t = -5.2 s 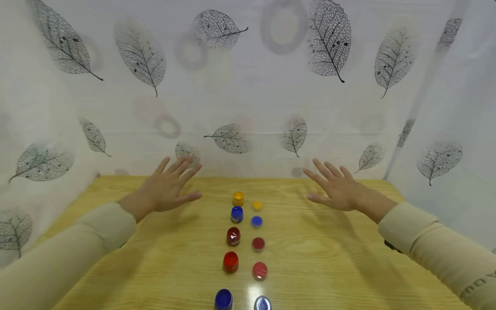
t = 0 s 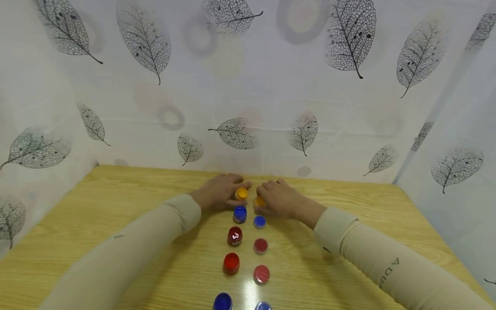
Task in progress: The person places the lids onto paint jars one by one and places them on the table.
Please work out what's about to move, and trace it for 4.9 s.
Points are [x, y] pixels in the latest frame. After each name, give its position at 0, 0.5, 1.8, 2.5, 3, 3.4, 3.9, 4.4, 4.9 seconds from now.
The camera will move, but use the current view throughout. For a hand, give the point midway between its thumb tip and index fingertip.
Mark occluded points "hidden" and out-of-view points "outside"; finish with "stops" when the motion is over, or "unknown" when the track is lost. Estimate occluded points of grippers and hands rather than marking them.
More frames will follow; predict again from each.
yellow paint jar: [241, 195] [236, 191] [230, 217] [233, 218] [232, 219] [235, 215] stops
yellow jar lid: [260, 201] [261, 194] [240, 208] [234, 213] [235, 215] [236, 210] stops
left hand: [249, 194] [240, 194] [236, 216] [239, 219] [239, 221] [239, 218] stops
right hand: [257, 204] [257, 198] [236, 212] [231, 217] [231, 219] [233, 216] stops

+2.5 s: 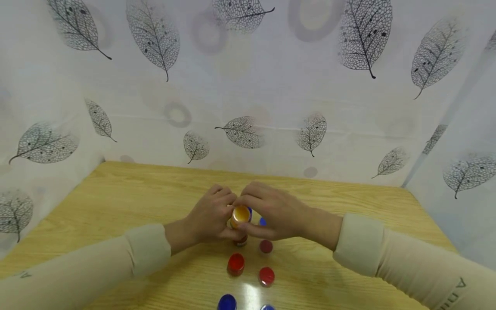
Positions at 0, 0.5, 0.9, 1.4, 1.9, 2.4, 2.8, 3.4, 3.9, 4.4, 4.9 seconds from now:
right hand: [238, 217] [238, 220] [240, 217] [241, 212] [242, 211] [242, 215] [236, 214] [243, 226] [244, 226] [243, 222] [242, 213]

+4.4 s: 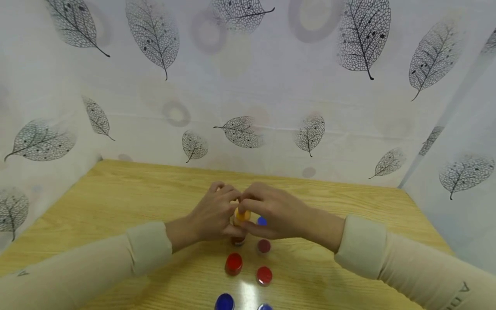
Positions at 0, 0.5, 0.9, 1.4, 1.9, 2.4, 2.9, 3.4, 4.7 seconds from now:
right hand: [241, 221] [241, 212] [242, 210] [243, 209] [242, 219] [244, 218] [245, 211] stops

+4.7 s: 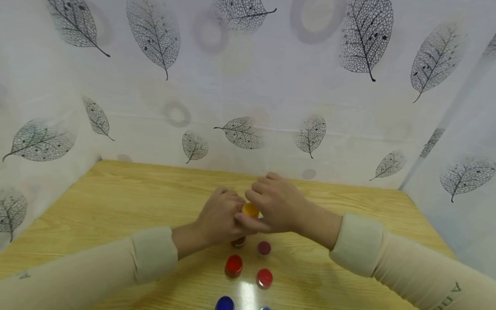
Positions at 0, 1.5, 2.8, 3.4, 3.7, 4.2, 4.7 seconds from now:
yellow paint jar: [248, 214] [247, 223] [249, 220] [250, 222] [250, 222] [251, 212] [261, 193]
yellow jar lid: [250, 210] [251, 220] [253, 217] [253, 220] [254, 220] [253, 210] [262, 190]
left hand: [248, 224] [256, 227] [254, 225] [255, 227] [254, 225] [245, 215] [246, 210]
right hand: [249, 213] [249, 221] [246, 219] [249, 221] [252, 222] [252, 214] [259, 197]

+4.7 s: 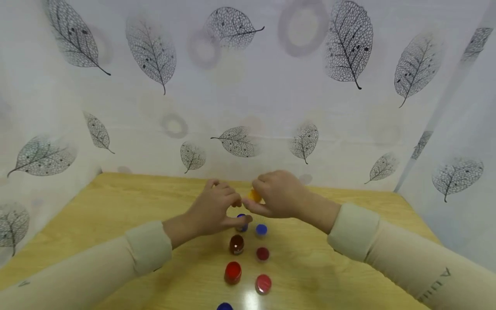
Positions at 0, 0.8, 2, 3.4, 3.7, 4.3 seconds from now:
blue paint jar: [242, 223] [242, 223] [241, 223] [237, 206] [242, 214] [244, 220]
blue jar lid: [261, 230] [261, 230] [260, 229] [256, 197] [250, 204] [246, 213]
left hand: [243, 215] [235, 222] [242, 226] [239, 215] [248, 221] [252, 222]
right hand: [254, 202] [261, 207] [258, 232] [253, 203] [247, 208] [243, 217]

